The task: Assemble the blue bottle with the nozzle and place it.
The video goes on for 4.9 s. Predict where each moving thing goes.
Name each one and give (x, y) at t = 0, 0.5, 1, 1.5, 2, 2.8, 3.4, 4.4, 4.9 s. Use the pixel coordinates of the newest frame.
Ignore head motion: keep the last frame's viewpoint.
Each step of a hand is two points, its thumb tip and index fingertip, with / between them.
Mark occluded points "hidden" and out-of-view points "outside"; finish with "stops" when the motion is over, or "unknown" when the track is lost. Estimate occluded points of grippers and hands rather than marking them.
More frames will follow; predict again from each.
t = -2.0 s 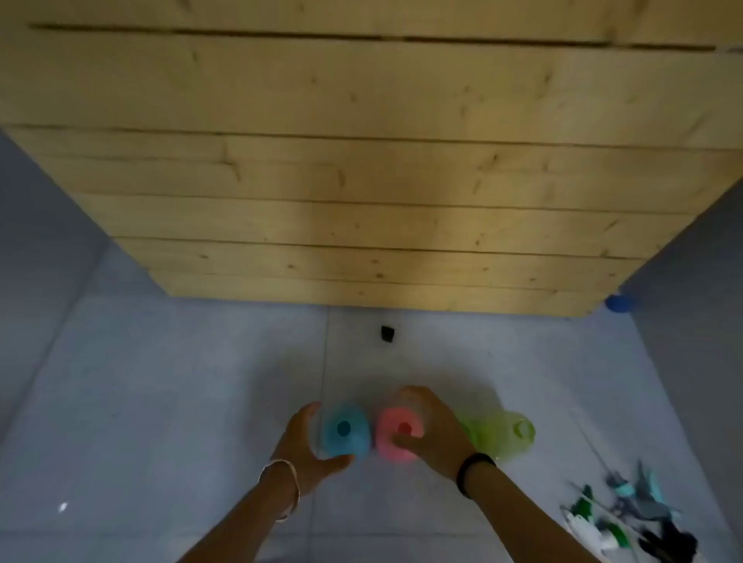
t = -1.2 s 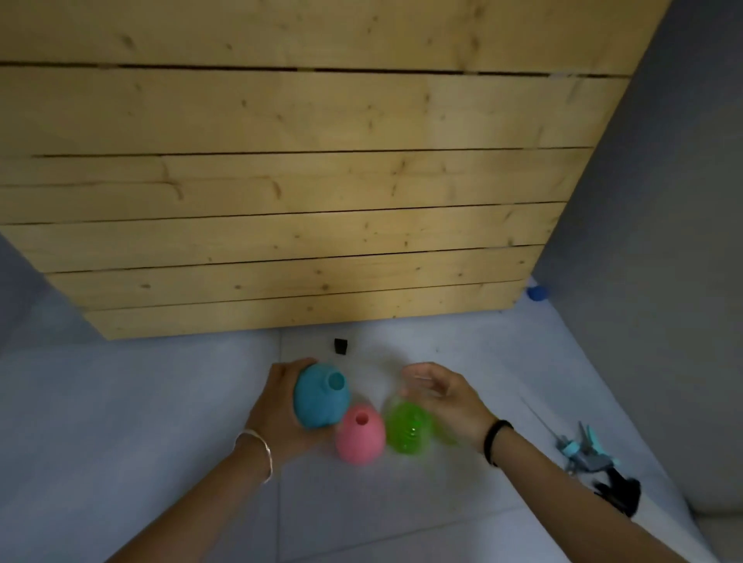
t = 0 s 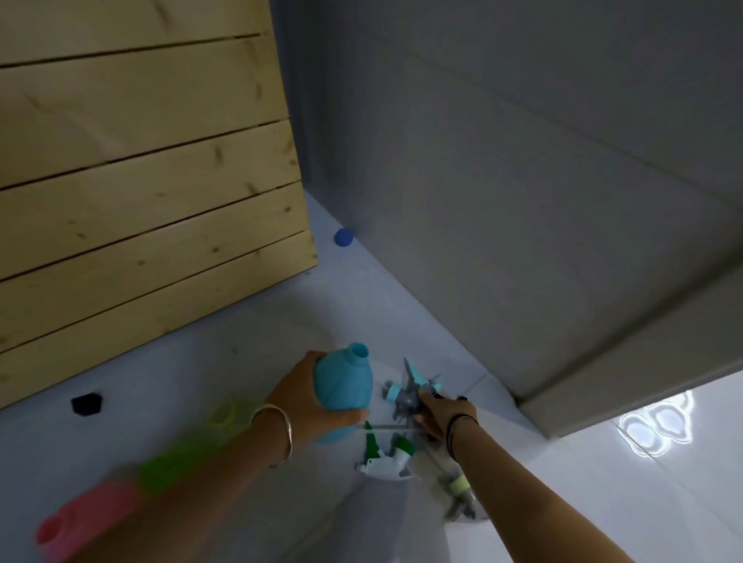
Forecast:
blue plastic bottle: (342, 383) (288, 361) hidden hidden hidden hidden hidden hidden hidden
grey and blue spray nozzle: (410, 394) (448, 332) hidden hidden hidden hidden hidden hidden hidden
left hand: (365, 415)/(340, 360) (325, 418)/(290, 332) unknown
right hand: (416, 384)/(438, 396) (463, 324)/(456, 332) unknown

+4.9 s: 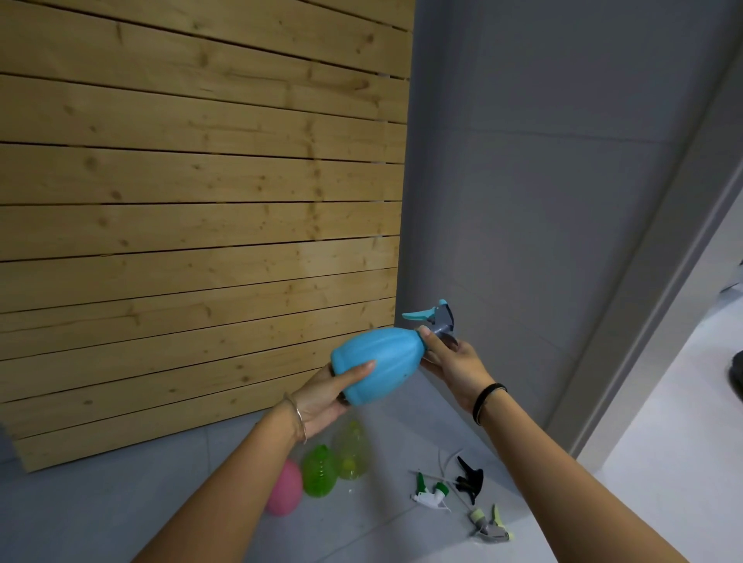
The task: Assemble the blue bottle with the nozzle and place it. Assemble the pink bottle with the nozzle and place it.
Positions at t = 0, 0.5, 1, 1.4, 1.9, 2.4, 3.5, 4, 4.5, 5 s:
blue plastic bottle: (378, 362) (377, 364) (344, 351) (303, 374) (228, 414) (228, 484) (238, 507) stops
grey and blue spray nozzle: (438, 320) (435, 316) (405, 298) (332, 310) (219, 359) (214, 436) (231, 463) stops
pink plastic bottle: (284, 489) (284, 489) (284, 489) (284, 489) (284, 489) (284, 489) (282, 487) (302, 424) (390, 417) (412, 471)
left hand: (371, 353)/(373, 354) (362, 355)/(360, 355) (336, 330)/(329, 333) (279, 325)/(263, 325) (222, 337)/(224, 343) (216, 417)/(220, 422) (233, 449)/(231, 450) (281, 403)/(262, 395) (402, 435)/(388, 391) (428, 481)/(411, 443)
right hand: (419, 328)/(411, 330) (416, 326)/(406, 329) (385, 316)/(378, 313) (317, 335)/(317, 326) (213, 388)/(212, 372) (270, 454)/(271, 437) (274, 467)/(276, 460) (303, 401)/(305, 395) (403, 384)/(401, 380) (469, 468)/(473, 472)

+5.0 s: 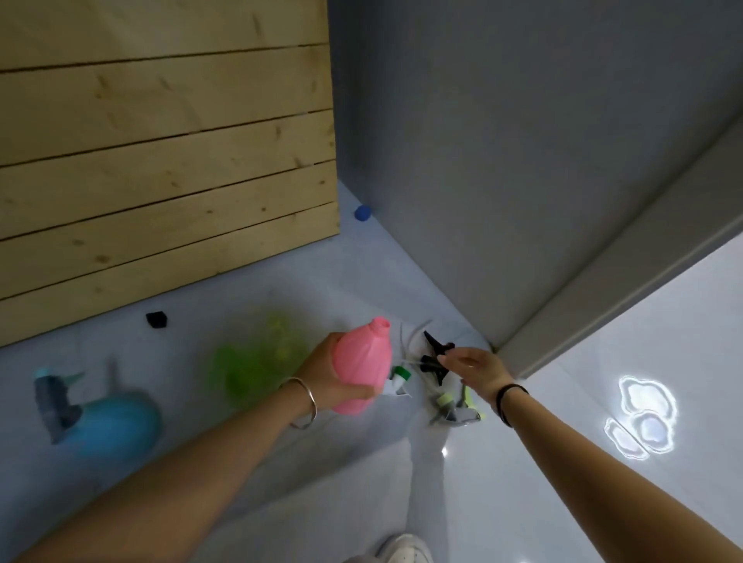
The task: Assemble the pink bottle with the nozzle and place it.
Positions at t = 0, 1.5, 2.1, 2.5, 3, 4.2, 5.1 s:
pink plastic bottle: (361, 364) (354, 348) (347, 290) (177, 274) (72, 337) (137, 238) (140, 268)
black spray nozzle: (435, 358) (421, 360) (495, 230) (499, 7) (368, 16) (310, 81) (312, 119)
left hand: (378, 392)/(355, 337) (369, 369)/(350, 324) (366, 326)/(339, 258) (194, 343)/(157, 217) (85, 445)/(47, 276) (17, 214)/(118, 226) outside/(114, 227)
right hand: (438, 359)/(444, 360) (405, 366)/(424, 369) (466, 252)/(493, 233) (425, 39)/(464, 34) (249, 70)/(329, 20) (208, 153)/(255, 129) (233, 162)/(262, 167)

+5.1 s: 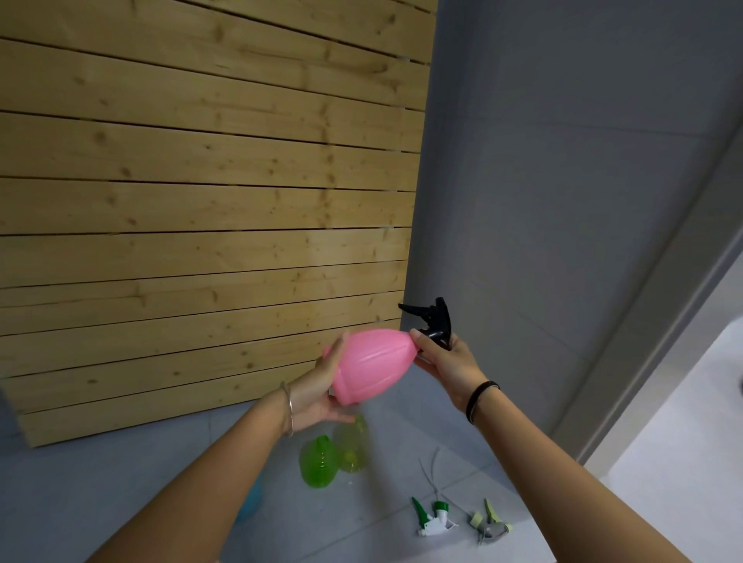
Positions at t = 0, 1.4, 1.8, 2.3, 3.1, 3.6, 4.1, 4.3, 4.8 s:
blue plastic bottle: (250, 501) (250, 501) (250, 501) (250, 501) (250, 501) (250, 501) (243, 487) stops
pink plastic bottle: (371, 363) (364, 353) (360, 361) (343, 344) (281, 405) (281, 463) (280, 473) stops
black spray nozzle: (433, 322) (433, 320) (422, 316) (410, 307) (300, 357) (283, 423) (278, 435) stops
left hand: (357, 333)/(361, 349) (370, 355)/(347, 344) (345, 337)/(338, 343) (333, 330)/(315, 324) (217, 400)/(218, 411) (228, 429)/(221, 459) (232, 447)/(226, 470) (231, 449)/(231, 472) (239, 438)/(206, 454)
right hand: (410, 333)/(414, 334) (407, 332)/(411, 329) (400, 330)/(404, 327) (386, 320)/(393, 318) (293, 353)/(287, 364) (280, 418)/(278, 437) (275, 434)/(273, 442) (275, 435)/(273, 443) (299, 430)/(301, 424)

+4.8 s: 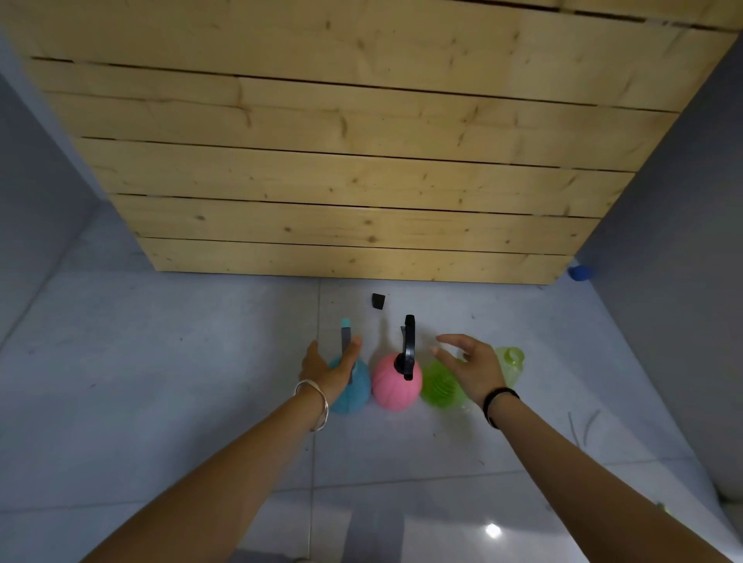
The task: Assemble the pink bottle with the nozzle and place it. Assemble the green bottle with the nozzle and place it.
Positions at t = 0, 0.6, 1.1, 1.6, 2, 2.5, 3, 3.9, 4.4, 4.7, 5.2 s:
green ribbed bottle: (441, 385) (461, 378) (632, 340) (573, 434) (537, 452) (537, 442) (625, 376) (482, 321) (520, 356) (613, 373) (657, 391)
white and green spray nozzle: (586, 503) (586, 503) (586, 503) (586, 503) (584, 504) (588, 489) outside outside outside outside outside
left hand: (356, 338)/(315, 337) (385, 308)/(325, 287) (653, 408)/(604, 287) (606, 487)/(575, 415) (564, 495)/(540, 435) (563, 483)/(542, 424) (674, 449)/(622, 353) (510, 396)/(466, 289) (526, 432)/(522, 304) (660, 477)/(623, 322) outside/(675, 299)
right hand: (433, 349)/(434, 340) (475, 362)/(477, 350) (723, 327)/(718, 307) (683, 493)/(669, 487) (602, 495)/(599, 500) (602, 476)/(608, 484) outside outside outside outside outside

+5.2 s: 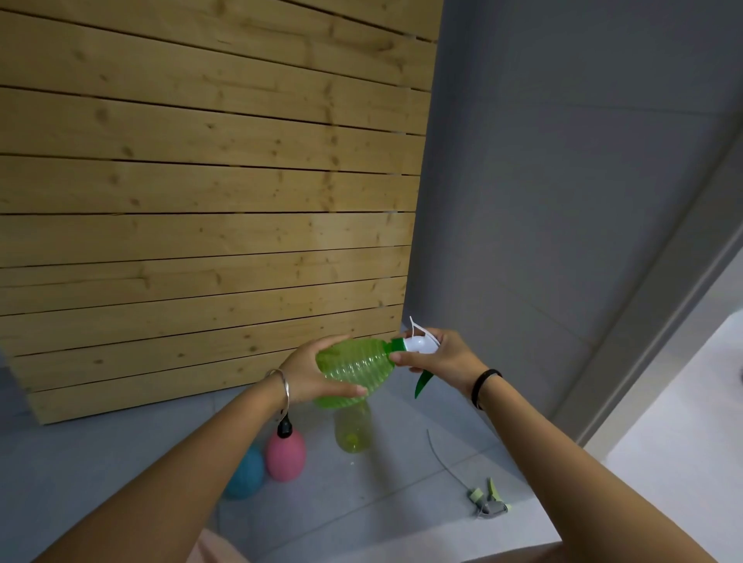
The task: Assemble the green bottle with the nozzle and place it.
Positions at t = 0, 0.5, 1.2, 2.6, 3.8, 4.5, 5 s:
green ribbed bottle: (354, 367) (355, 345) (357, 351) (358, 354) (380, 342) (349, 324) (308, 355)
white and green spray nozzle: (419, 347) (425, 336) (426, 343) (427, 345) (428, 272) (390, 251) (331, 301)
left hand: (366, 392)/(354, 331) (341, 318)/(336, 332) (342, 325)/(339, 333) (357, 348)/(341, 331) (378, 331)/(388, 335) (328, 304)/(358, 331) (277, 344)/(285, 365)
right hand: (391, 355)/(396, 345) (396, 338)/(402, 332) (400, 340)/(404, 339) (398, 339)/(401, 345) (403, 294)/(395, 295) (385, 272)/(371, 268) (336, 296)/(322, 309)

